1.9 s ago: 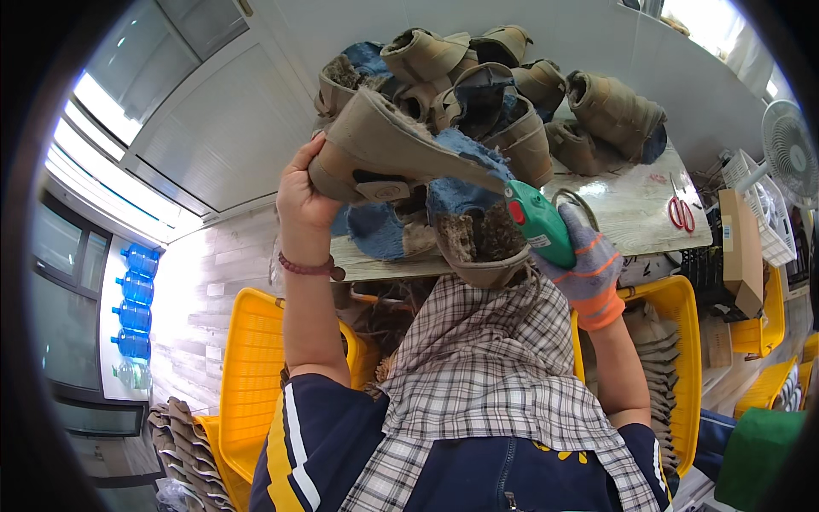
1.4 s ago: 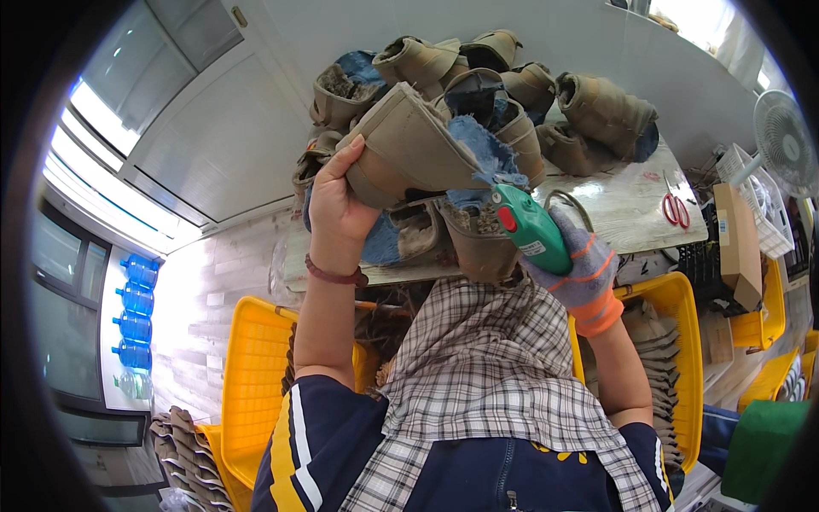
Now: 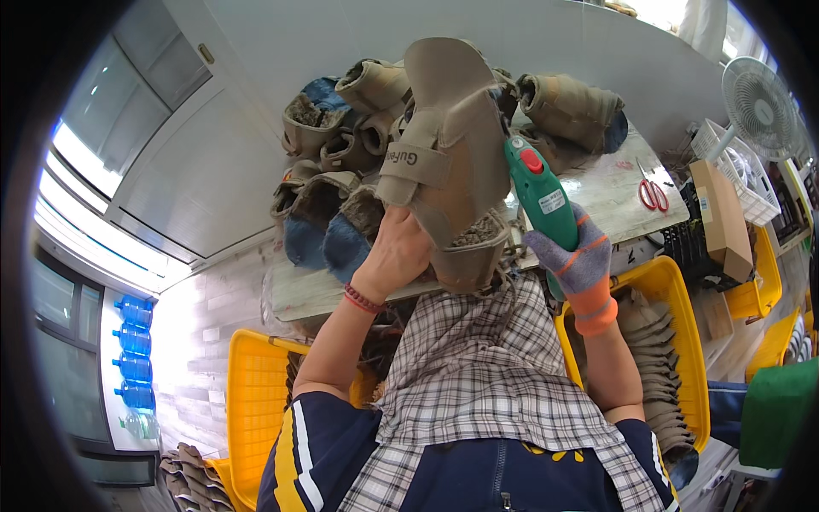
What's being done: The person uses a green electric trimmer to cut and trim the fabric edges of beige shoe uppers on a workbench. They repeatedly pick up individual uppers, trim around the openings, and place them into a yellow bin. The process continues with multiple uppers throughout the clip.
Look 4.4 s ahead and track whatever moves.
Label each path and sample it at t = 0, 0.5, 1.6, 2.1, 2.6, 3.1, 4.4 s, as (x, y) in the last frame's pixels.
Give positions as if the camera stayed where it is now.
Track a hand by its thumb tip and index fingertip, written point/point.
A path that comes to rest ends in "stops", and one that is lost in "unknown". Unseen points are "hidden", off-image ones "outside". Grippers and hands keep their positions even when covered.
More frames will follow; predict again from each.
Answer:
green electric trimmer: (543, 197) (583, 193) (553, 248) (537, 257) (522, 255) (519, 250) (575, 214)
beige shoe upper: (445, 143) (401, 47) (388, 95) stops
beige shoe upper: (470, 252) (470, 252) (385, 193) (394, 196) (409, 201) (407, 185) (487, 203)
left hand: (429, 240)/(448, 219) (382, 75)/(369, 48) (323, 183)/(346, 166) (334, 182)/(352, 171) (355, 187)/(376, 173) (387, 219)/(378, 176) (455, 278)/(471, 247)
right hand: (527, 239)/(542, 210) (567, 228)/(577, 212) (543, 282)/(567, 240) (543, 282)/(564, 238) (524, 282)/(548, 237) (512, 288)/(535, 234) (562, 252)/(569, 233)

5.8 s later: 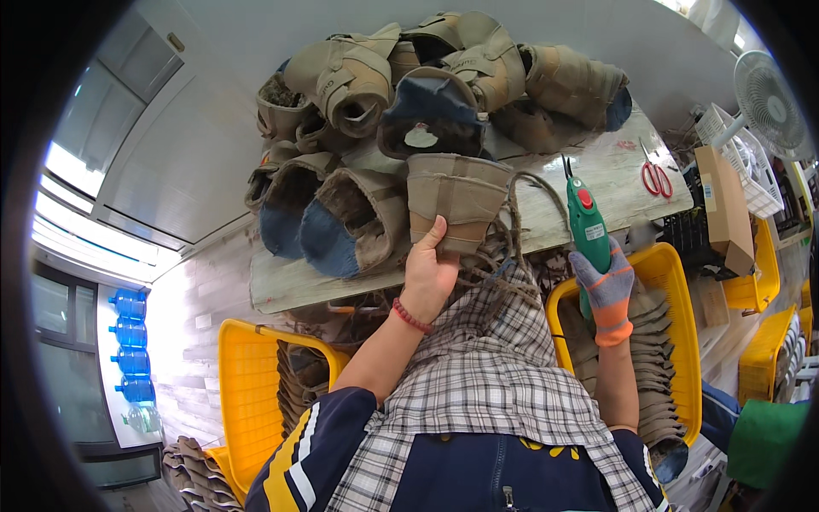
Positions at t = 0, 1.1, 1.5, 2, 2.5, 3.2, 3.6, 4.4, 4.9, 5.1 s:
green electric trimmer: (587, 228) (543, 261) (535, 265) (534, 261) (525, 245) (578, 171) (599, 187) (541, 217) (513, 231) (500, 236)
fur-lined beige uppers with blue toe: (445, 160) (463, 187) stops
nested beige shoe uppers: hidden (394, 227) (397, 229) (386, 197) (402, 162) (399, 86) (389, 31) (490, 54) stops
beige shoe upper: hidden hidden hidden hidden hidden hidden hidden (354, 127) (371, 155) (369, 155)
left hand: (436, 218)/(440, 206) (313, 231)/(333, 214) (315, 231)/(339, 211) (343, 274)/(338, 228) (405, 267)/(406, 259) (371, 164)/(366, 134) (372, 58)/(364, 54) (281, 127)/(300, 114) (308, 144)/(328, 126) (305, 154)/(328, 128)
right hand: (574, 255)/(587, 239) (544, 284)/(565, 245) (533, 290)/(559, 247) (518, 294)/(552, 244) (506, 288)/(537, 235) (549, 217)/(569, 190) (575, 223)/(593, 203) (542, 244)/(569, 203) (516, 259)/(543, 212) (499, 271)/(524, 218)

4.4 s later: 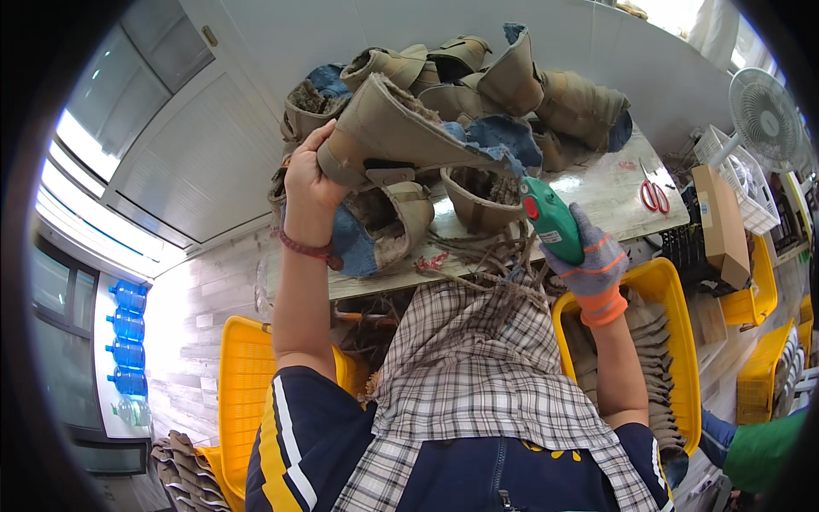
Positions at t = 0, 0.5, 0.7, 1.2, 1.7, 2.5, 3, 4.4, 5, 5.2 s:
green electric trimmer: (552, 220) (528, 230) (517, 233) (512, 225) (522, 235) (531, 212) (594, 218) (634, 227) (589, 197) (566, 197)
beige shoe upper: (390, 132) (405, 158) (405, 158) (411, 159) (426, 167) (443, 171) (425, 42) hidden (419, 62) (419, 62)
stack of beige shoe uppers: (584, 109) (584, 109) (584, 109) (584, 109) (584, 109) (584, 109) (584, 109) (553, 49) (383, 143) (374, 164)
left hand: (324, 124)/(343, 114) (348, 141)/(367, 128) (349, 148)/(370, 128) (401, 211)/(400, 180) (421, 220)/(424, 199) (429, 266)/(440, 259) (401, 84)/(389, 68) (520, 34)/(516, 40) (305, 171)/(327, 148) (292, 191)/(313, 168)
right hand: (551, 245)/(576, 207) (529, 256)/(554, 213) (515, 265)/(538, 217) (499, 270)/(523, 218) (510, 276)/(531, 230) (517, 255)/(534, 222) (576, 249)/(591, 231) (614, 250)/(626, 240) (581, 221)/(613, 184) (569, 223)/(593, 180)

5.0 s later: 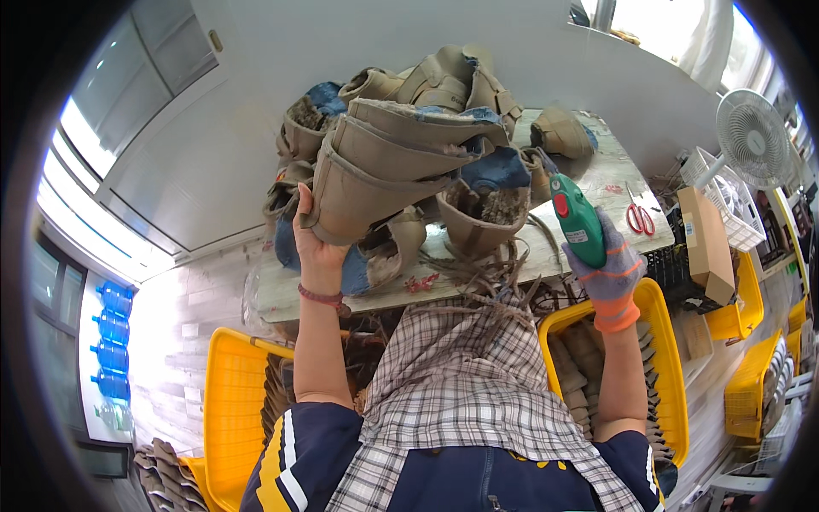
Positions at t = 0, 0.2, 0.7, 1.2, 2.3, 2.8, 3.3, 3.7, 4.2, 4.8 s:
green electric trimmer: (577, 221) (555, 221) (552, 245) (532, 252) (501, 214) (522, 164) (559, 206) (540, 212) (542, 216) (543, 221)
stack of beige shoe uppers: (384, 164) (374, 184) (395, 201) (405, 201) (395, 177) (394, 176) (353, 66) (341, 58) (352, 72) (350, 80)
left hand: (304, 186)/(327, 165) (290, 205)/(312, 184) (306, 211)/(331, 195) (316, 225)/(343, 202) (396, 277)/(389, 255) (379, 268)/(372, 241) (350, 101)/(338, 97) (333, 70)/(327, 69) (336, 61)/(327, 64) (340, 79)/(329, 78)
right hand: (569, 244)/(601, 208) (557, 246)/(582, 205) (552, 268)/(573, 226) (534, 275)/(555, 230) (485, 257)/(508, 216) (505, 208)/(523, 184) (542, 240)/(558, 219) (530, 244)/(545, 222) (530, 249)/(547, 223) (531, 255)/(548, 230)

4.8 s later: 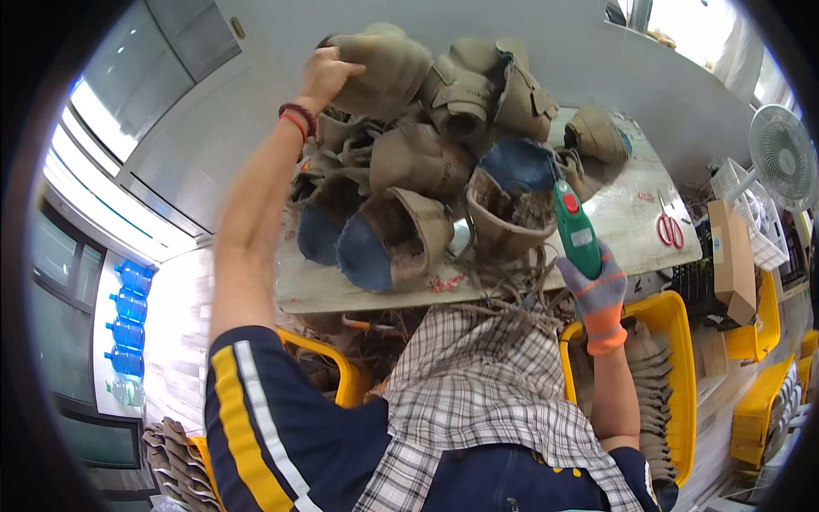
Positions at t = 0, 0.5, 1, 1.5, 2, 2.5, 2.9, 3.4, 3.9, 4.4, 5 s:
green electric trimmer: (576, 230) (575, 235) (576, 237) (560, 230) (577, 262) (557, 265) (538, 261) (531, 244) (557, 231) (601, 208) (601, 238)
stack of beige shoe uppers: (377, 72) (383, 72) (368, 62) (367, 147) (428, 196) (439, 204) (431, 202) (423, 184) (447, 166) (457, 170) (468, 64)
left hand: (368, 70)/(356, 69) (382, 88)/(363, 84) (350, 65)/(348, 56) (280, 148)/(301, 132) (333, 185)/(353, 172) (347, 193)/(369, 179) (363, 223)/(369, 185) (404, 254)/(387, 209) (425, 271)/(430, 250) (420, 257)/(411, 222) (356, 55)/(374, 42)
right hand: (561, 266)/(580, 240) (562, 266)/(582, 238) (561, 270)/(584, 240) (554, 258)/(584, 216) (577, 283)/(604, 248) (557, 286)/(585, 250) (529, 293)/(560, 245) (515, 290)/(546, 233) (534, 277)/(561, 236) (576, 250)/(590, 229) (583, 268)/(614, 234)

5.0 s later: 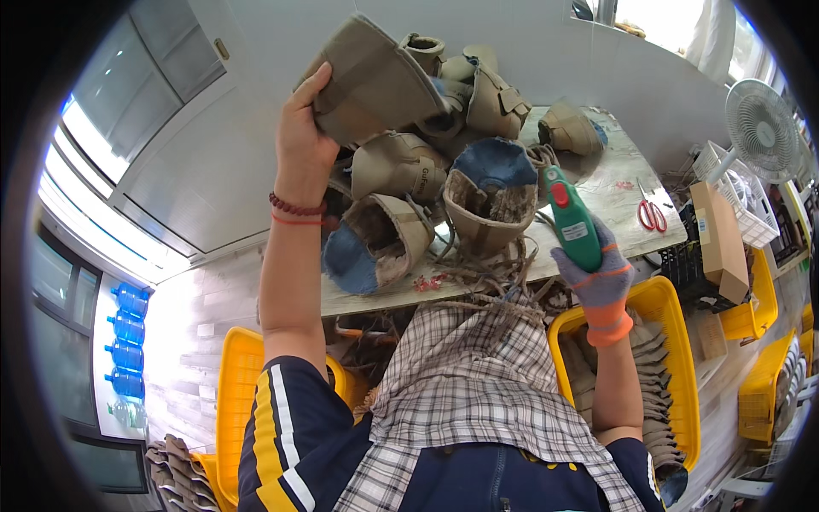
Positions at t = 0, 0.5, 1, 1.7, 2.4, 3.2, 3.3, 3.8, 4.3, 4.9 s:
green electric trimmer: (572, 221) (556, 250) (543, 253) (525, 244) (530, 227) (628, 255) (640, 264) (638, 272) (633, 274) (657, 280)
beige shoe upper: (371, 83) (416, 168) (431, 181) (431, 167) (432, 151) (392, 56) (416, 58) stops
beige shoe upper: (571, 129) (571, 129) (571, 129) (571, 129) (571, 129) (571, 129) (571, 129) (571, 129) (575, 132) (615, 210)
left hand: (328, 71)/(343, 58) (357, 149)/(376, 140) (376, 162)/(396, 152) (391, 185)/(401, 153) (448, 234)/(449, 219) (385, 76)/(372, 57) (431, 86)/(425, 73) (548, 121)/(548, 129) (561, 118)/(551, 122) (590, 203)/(588, 194)
right hand: (556, 252)/(585, 217) (556, 270)/(579, 235) (542, 271)/(566, 235) (516, 276)/(545, 231) (512, 268)/(537, 227) (610, 279)/(621, 269) (621, 284)/(631, 276) (622, 288)/(629, 285) (620, 292)/(628, 287) (639, 296)/(647, 292)

